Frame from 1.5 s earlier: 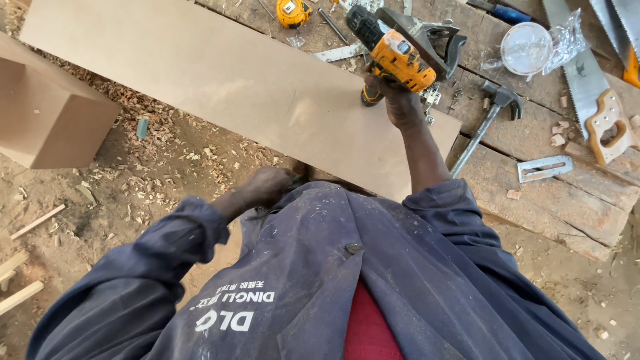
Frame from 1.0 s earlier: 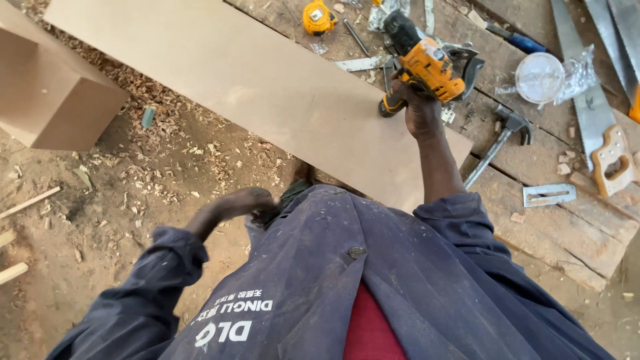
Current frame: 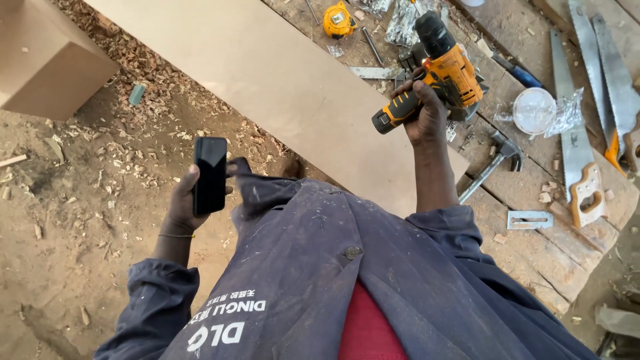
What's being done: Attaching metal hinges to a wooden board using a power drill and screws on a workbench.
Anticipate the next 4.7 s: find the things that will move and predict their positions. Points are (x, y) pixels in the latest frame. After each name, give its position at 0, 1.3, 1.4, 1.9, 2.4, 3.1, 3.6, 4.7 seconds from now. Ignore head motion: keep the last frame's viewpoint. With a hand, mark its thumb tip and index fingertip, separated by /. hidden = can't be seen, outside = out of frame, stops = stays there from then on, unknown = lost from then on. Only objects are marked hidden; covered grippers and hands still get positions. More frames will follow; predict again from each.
orange and black cordless drill: (448, 76) (413, 80) (416, 79) (429, 78) (443, 81) (436, 96) (440, 100) (456, 112)
black smartphone: (210, 175) (130, 186) (133, 186) (146, 187) (185, 179) hidden hidden hidden
left hand: (196, 169)/(221, 158) (100, 199)/(139, 160) (101, 199)/(139, 161) (117, 195)/(150, 163) (173, 179)/(196, 159) (322, 202)/(319, 195) (267, 224)/(257, 225) (277, 205)/(277, 207)
right hand: (416, 82)/(415, 74) (406, 81)/(408, 73) (406, 80)/(409, 69) (405, 84)/(407, 72) (414, 88)/(417, 76) (404, 101)/(404, 95) (406, 106)/(406, 106) (420, 117)/(423, 108)

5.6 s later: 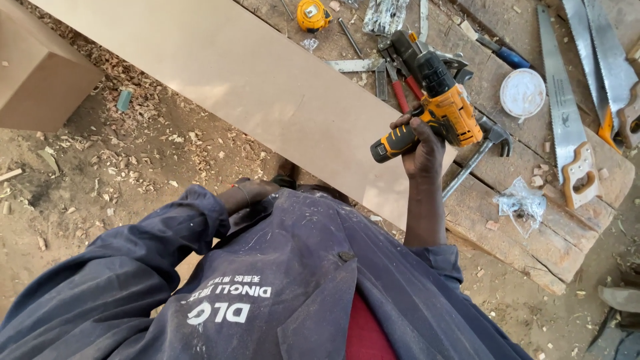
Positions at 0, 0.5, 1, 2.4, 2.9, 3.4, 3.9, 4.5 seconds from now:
orange and black cordless drill: (448, 113) (449, 114) (441, 121) (461, 134) (522, 158) (525, 154) (516, 148) (505, 137)
small metal screw: hidden hidden (387, 35) (413, 58) (431, 126) (441, 134) (438, 139) (435, 139)
left hand: (281, 197)/(280, 194) (287, 185)/(278, 187) (380, 31)/(370, 45) (407, 56)/(411, 70) (412, 124)/(421, 122) (424, 140)/(433, 121) (421, 137)/(433, 123) (417, 130)/(435, 123)
right hand: (413, 113)/(417, 111) (413, 120)/(414, 115) (401, 129)/(410, 113) (430, 147)/(426, 133) (489, 176)/(487, 175) (495, 173)/(497, 172) (494, 176)/(495, 179) (489, 164)/(496, 170)

